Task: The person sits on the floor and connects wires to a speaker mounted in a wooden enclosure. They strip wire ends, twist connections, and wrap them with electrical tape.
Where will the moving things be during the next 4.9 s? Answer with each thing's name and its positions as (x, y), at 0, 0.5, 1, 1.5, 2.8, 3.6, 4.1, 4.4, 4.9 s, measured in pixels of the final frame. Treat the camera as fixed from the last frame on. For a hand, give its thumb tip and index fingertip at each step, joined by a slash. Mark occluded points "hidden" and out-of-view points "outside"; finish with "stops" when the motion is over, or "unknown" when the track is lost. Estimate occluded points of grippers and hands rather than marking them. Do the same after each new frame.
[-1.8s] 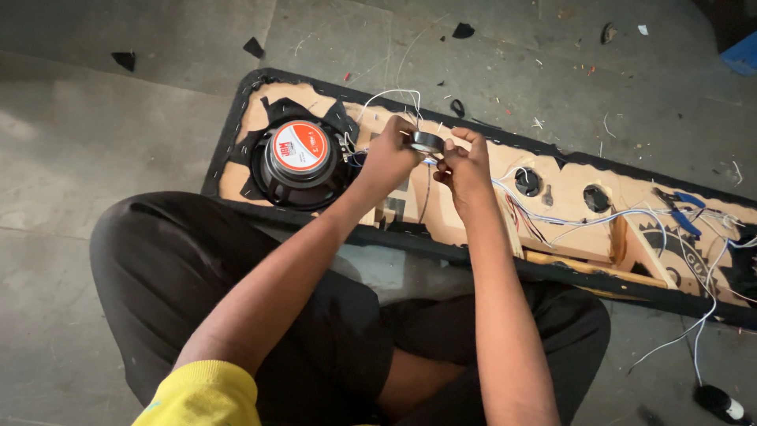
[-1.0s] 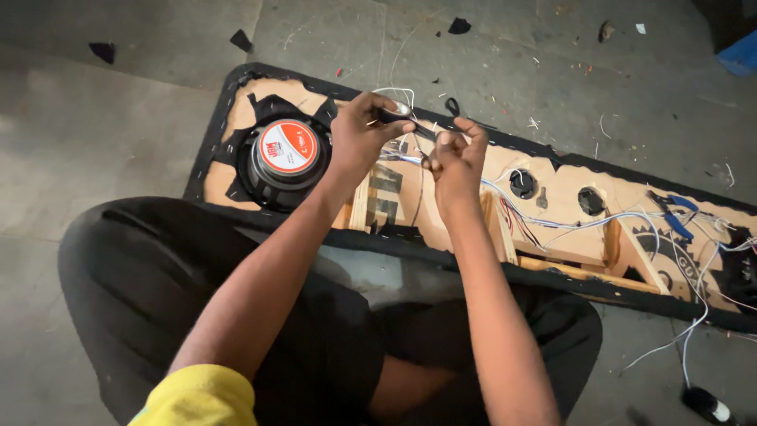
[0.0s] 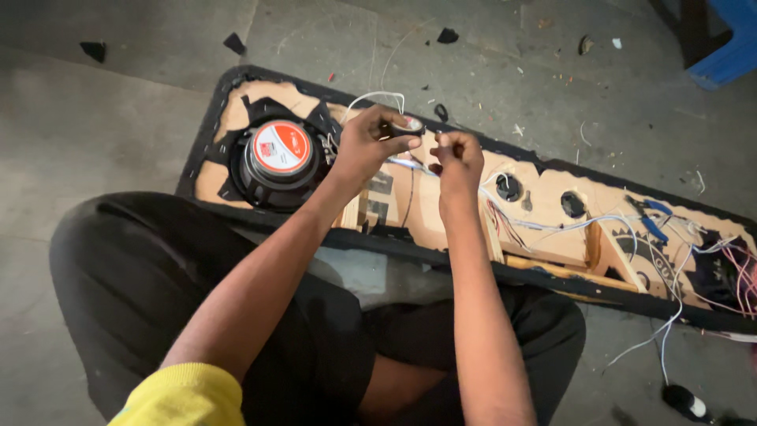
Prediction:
black electrical tape roll: (407, 127) (404, 125) (415, 132) (396, 174) (434, 216) stops
white speaker wire: (384, 93) (384, 93) (384, 93) (384, 93) (404, 99) (399, 96) (401, 88) (403, 94) (405, 87)
left hand: (416, 142)/(404, 126) (414, 141)/(403, 125) (420, 161)/(410, 135) (397, 142)/(405, 128) (424, 154)/(421, 136) (414, 139)/(410, 137) (424, 130)/(413, 132) (414, 105)/(416, 123) (420, 111)/(423, 117)
right hand: (440, 137)/(443, 137) (430, 143)/(449, 129) (471, 137)/(437, 141) (407, 168)/(394, 168) (460, 155)/(449, 158) (433, 141)/(437, 126) (436, 134)/(442, 127) stops

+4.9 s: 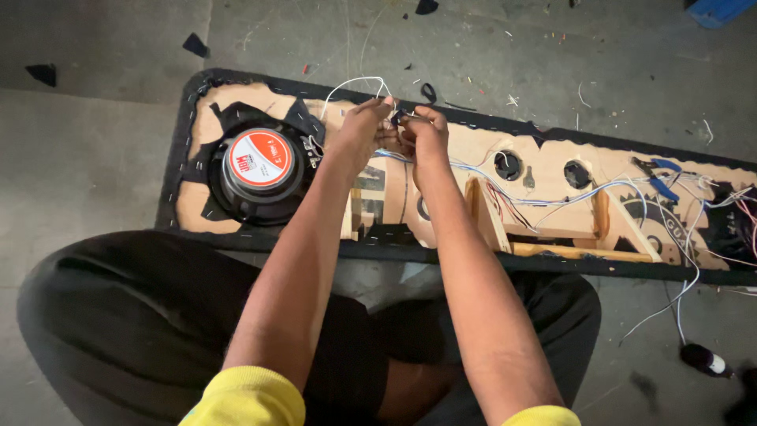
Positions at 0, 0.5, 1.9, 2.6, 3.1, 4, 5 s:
left hand: (392, 99)/(397, 105) (385, 123)/(396, 107) (388, 127)/(399, 107) (389, 134)/(401, 111) (392, 126)/(399, 110) (378, 106)/(381, 100) (395, 125)/(392, 119)
right hand: (409, 118)/(419, 107) (405, 123)/(417, 109) (405, 127)/(422, 114) (408, 128)/(429, 108) (403, 132)/(422, 110) (397, 120)/(396, 124) (408, 118)/(406, 119)

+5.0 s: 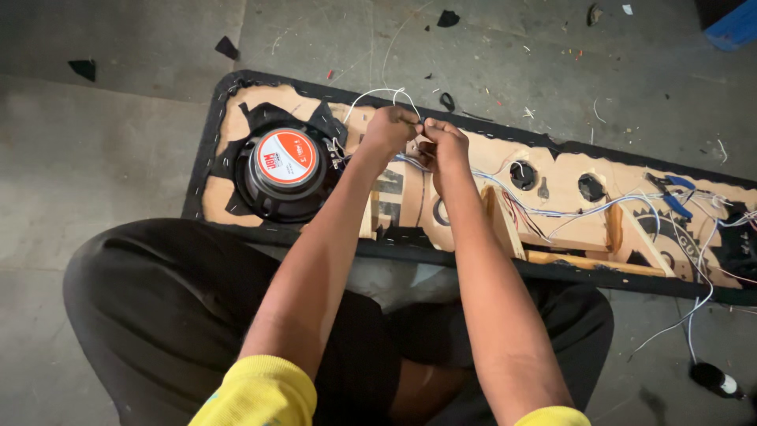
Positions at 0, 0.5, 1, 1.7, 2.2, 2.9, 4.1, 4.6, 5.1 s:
white speaker wire: (389, 90) (391, 89) (389, 97) (368, 102) (362, 109) (365, 108) (385, 90) (369, 101) (377, 104)
left hand: (415, 130)/(412, 124) (420, 131)/(409, 121) (410, 121)/(414, 117) (413, 116)/(415, 116) (413, 119)/(416, 114) (407, 120)/(411, 112) (404, 119)/(415, 98) stops
right hand: (428, 124)/(427, 125) (423, 129)/(423, 127) (423, 131)/(423, 128) (413, 131)/(417, 127) (413, 127)/(415, 129) (403, 133)/(413, 137) (420, 115)/(415, 126) stops

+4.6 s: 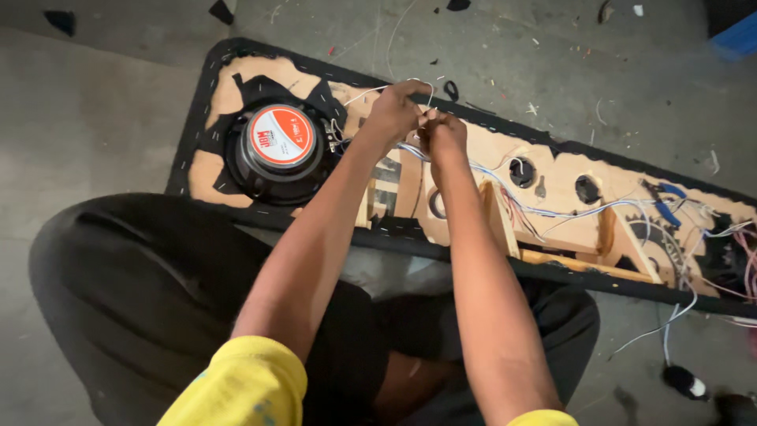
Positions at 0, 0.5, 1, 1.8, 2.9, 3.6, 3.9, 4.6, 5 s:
white speaker wire: (381, 88) (389, 93) (393, 85) (393, 73) (386, 64) (381, 65) (385, 65) (397, 69) (413, 81)
left hand: (415, 113)/(431, 90) (416, 112)/(431, 90) (423, 110)/(428, 81) (421, 100)/(421, 99) (415, 89)/(412, 92) (409, 86)/(411, 91) (412, 87)/(414, 94) (419, 94)/(417, 94) (417, 109)/(424, 100)
right hand: (429, 112)/(424, 119) (433, 111)/(428, 121) (433, 112)/(457, 98) (414, 115)/(437, 100) (415, 112)/(436, 89) (418, 112)/(441, 101) (420, 113)/(442, 101) (416, 114)/(413, 119) (413, 124)/(417, 125)

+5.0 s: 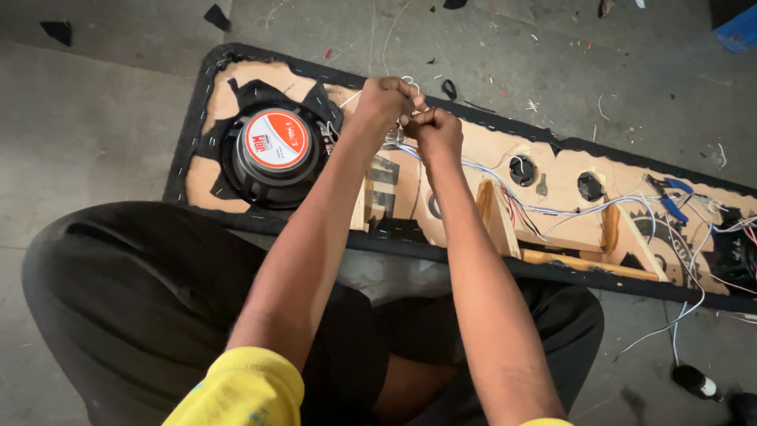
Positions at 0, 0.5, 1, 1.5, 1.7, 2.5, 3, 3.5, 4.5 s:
white speaker wire: (406, 79) (404, 78) (411, 87) (420, 86) (424, 117) (409, 143) (401, 153) (402, 120) (379, 144)
left hand: (411, 108)/(418, 98) (417, 86)/(418, 92) (404, 70)/(399, 91) (415, 93)/(410, 76) (408, 112)/(395, 98) (381, 131)/(383, 99) (423, 151)/(420, 123) (410, 133)/(398, 104) (353, 157)/(355, 147)
right hand: (407, 123)/(411, 124) (405, 117)/(417, 126) (404, 114)/(416, 123) (407, 136)/(411, 124) (431, 129)/(432, 130) (407, 144)/(399, 134) (395, 146)/(395, 113) (382, 147)/(387, 142) (392, 107)/(386, 99)

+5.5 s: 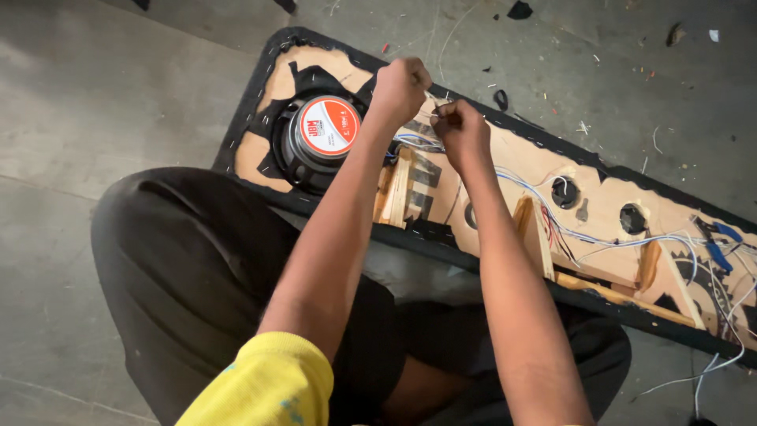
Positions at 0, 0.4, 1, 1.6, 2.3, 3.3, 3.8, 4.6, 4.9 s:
white speaker wire: (431, 98) (431, 107) (434, 122) (435, 125) (429, 127) (440, 127) (447, 127) (467, 134) (467, 134)
left hand: (416, 84)/(426, 82) (417, 101)/(428, 90) (420, 127)/(425, 114) (420, 106)/(423, 107) (411, 106)/(414, 106) (415, 125)/(421, 113) (423, 118)/(434, 116) (413, 106)/(428, 66) (426, 120)/(436, 96)
right hand: (432, 122)/(441, 117) (435, 118)/(442, 104) (437, 131)/(441, 120) (437, 140)/(437, 130) (440, 137)/(439, 122) (440, 145)/(440, 136) (447, 143)/(458, 134) (475, 174)/(509, 153) (472, 179)/(506, 153)

